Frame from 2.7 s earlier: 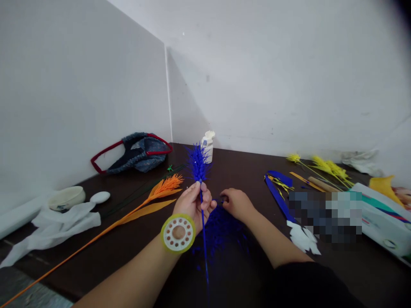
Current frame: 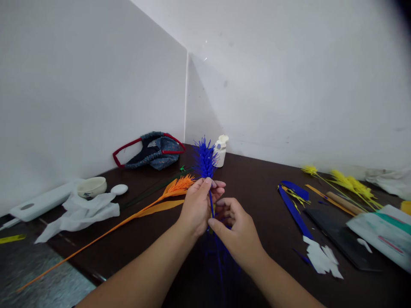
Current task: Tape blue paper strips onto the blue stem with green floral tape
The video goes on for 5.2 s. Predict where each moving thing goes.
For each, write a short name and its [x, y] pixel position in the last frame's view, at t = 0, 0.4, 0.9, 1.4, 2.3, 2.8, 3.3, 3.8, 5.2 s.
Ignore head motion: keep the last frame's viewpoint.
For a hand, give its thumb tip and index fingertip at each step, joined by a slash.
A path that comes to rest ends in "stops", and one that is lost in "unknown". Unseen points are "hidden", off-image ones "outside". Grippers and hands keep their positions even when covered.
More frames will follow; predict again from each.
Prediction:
blue paper wheat stalk: [209, 181] [208, 181] [213, 184] [225, 191] [240, 207] [241, 207] [245, 207] [240, 206] [237, 202]
yellow-green tape roll: [211, 218] [210, 227] [244, 221] [253, 220] [241, 239] [249, 241] [257, 249] hidden [247, 234]
left hand: [213, 178]/[214, 186] [212, 178]/[213, 185] [219, 181]/[219, 191] [228, 189]/[228, 203] [245, 206]/[239, 221] [243, 204]/[241, 220] [247, 209]/[239, 227] [242, 207]/[233, 226] [236, 201]/[230, 214]
right hand: [213, 222]/[215, 208] [221, 233]/[208, 213] [240, 209]/[247, 197] [261, 231]/[244, 205] [245, 210]/[245, 212] [244, 208]/[248, 215] [247, 209]/[248, 214] [244, 207]/[244, 212] [243, 207]/[243, 206]

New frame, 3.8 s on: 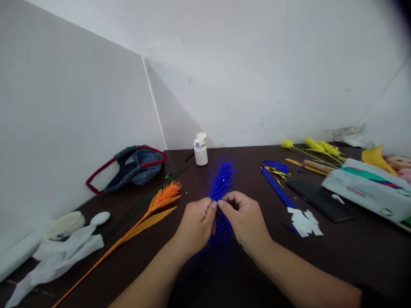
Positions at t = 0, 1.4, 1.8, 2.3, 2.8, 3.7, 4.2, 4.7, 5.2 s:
blue paper wheat stalk: [216, 202] [213, 199] [214, 201] [206, 195] [209, 197] [213, 200] [215, 201] [203, 194] [200, 190]
yellow-green tape roll: hidden [227, 227] [224, 233] [227, 254] [216, 255] [206, 250] [211, 247] [209, 241] [209, 256]
left hand: [218, 202]/[213, 224] [213, 197]/[209, 212] [213, 201]/[208, 216] [205, 194]/[200, 212] [206, 196]/[202, 211] [213, 200]/[208, 213] [215, 201]/[211, 213] [205, 193]/[204, 204] [200, 191]/[202, 202]
right hand: [221, 201]/[221, 206] [219, 202]/[220, 201] [216, 213]/[216, 215] [213, 215]/[212, 206] [218, 205]/[216, 204] [216, 204]/[223, 209] [221, 194]/[225, 200] [215, 211]/[212, 210] [196, 243]/[208, 225]

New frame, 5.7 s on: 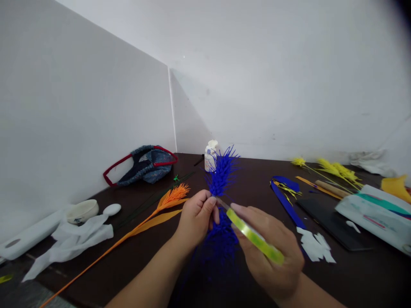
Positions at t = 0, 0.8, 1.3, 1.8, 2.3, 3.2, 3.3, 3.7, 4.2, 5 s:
blue paper wheat stalk: [215, 198] [214, 197] [201, 191] [201, 190] [201, 189] [209, 194] stops
yellow-green tape roll: [254, 237] [175, 283] [165, 253] [166, 253] [166, 252] [170, 257] [170, 257] [170, 259] stops
small blue paper strip: hidden hidden hidden [234, 211] [241, 199] [212, 191] stops
left hand: [216, 197]/[215, 207] [218, 196]/[217, 205] [203, 188]/[205, 196] [202, 189]/[205, 194] [204, 188]/[205, 194] [210, 192]/[214, 202] [211, 192]/[213, 203] [212, 193]/[214, 204] stops
right hand: [237, 232]/[231, 213] [185, 278]/[173, 290] [196, 267]/[180, 252] [239, 212]/[232, 212] [241, 202]/[239, 203] [219, 193]/[211, 196] [219, 193]/[212, 196] [218, 193]/[213, 193] [217, 192]/[212, 195] [219, 193]/[216, 190]

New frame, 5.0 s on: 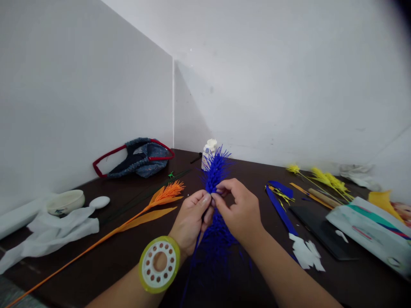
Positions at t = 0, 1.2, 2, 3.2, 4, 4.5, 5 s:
blue paper wheat stalk: [211, 194] [214, 200] [215, 200] [198, 188] [190, 186] stops
yellow-green tape roll: [159, 264] [221, 244] [232, 250] [166, 260] [167, 252] stops
left hand: [211, 194]/[211, 207] [214, 198]/[210, 213] [215, 198]/[214, 215] [199, 185]/[203, 196] [190, 183]/[193, 189] [187, 181]/[190, 188] [190, 181]/[193, 190]
right hand: [218, 194]/[216, 191] [217, 200]/[218, 209] [219, 204]/[218, 206] [165, 273]/[165, 242] [233, 210]/[225, 208] [229, 220]/[223, 219] [231, 243]/[226, 238]

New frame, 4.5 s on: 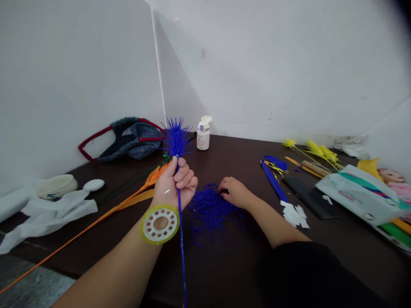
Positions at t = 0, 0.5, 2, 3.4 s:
blue paper wheat stalk: [177, 161] [179, 162] [186, 165] [190, 166]
yellow-green tape roll: [160, 224] [162, 225] [168, 230] [171, 232]
small blue paper strip: hidden [223, 207] [230, 182] [192, 161]
left hand: [178, 158]/[181, 164] [181, 158]/[184, 166] [187, 161]/[191, 170] [190, 164]/[197, 173]
right hand: [224, 194]/[218, 193] [226, 212]/[221, 209] [230, 182]/[226, 177] [202, 164]/[191, 168]

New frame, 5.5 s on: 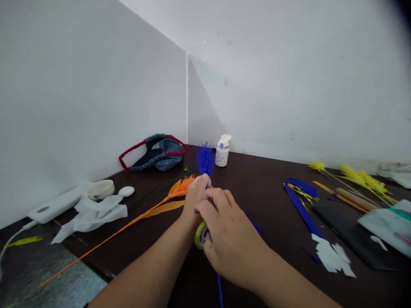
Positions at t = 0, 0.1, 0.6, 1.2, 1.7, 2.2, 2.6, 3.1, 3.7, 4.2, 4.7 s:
blue paper wheat stalk: [206, 177] [202, 176] [195, 175] [194, 174] [192, 174] [196, 174] [204, 174] [223, 186] [233, 195] [235, 198] [238, 197]
yellow-green tape roll: [202, 235] [205, 226] [200, 225] [203, 223] [203, 225] [203, 227] [227, 197] [232, 238] [251, 254] [235, 236] [242, 235]
left hand: [210, 178]/[208, 188] [205, 174]/[206, 186] [195, 171]/[199, 183] [194, 170]/[198, 182] [194, 171]/[199, 182] [198, 173]/[203, 182] [206, 172]/[208, 184] [223, 183]/[219, 198] [235, 191]/[231, 211] [235, 191]/[230, 211] [240, 197]/[233, 196]
right hand: [215, 234]/[199, 216] [218, 227]/[202, 207] [210, 211]/[195, 203] [214, 225]/[196, 207] [206, 214]/[195, 206] [204, 214]/[200, 217] [239, 195]/[232, 190] [250, 229]/[246, 216] [237, 202]/[237, 203] [236, 200]/[240, 202] [238, 196]/[245, 202]

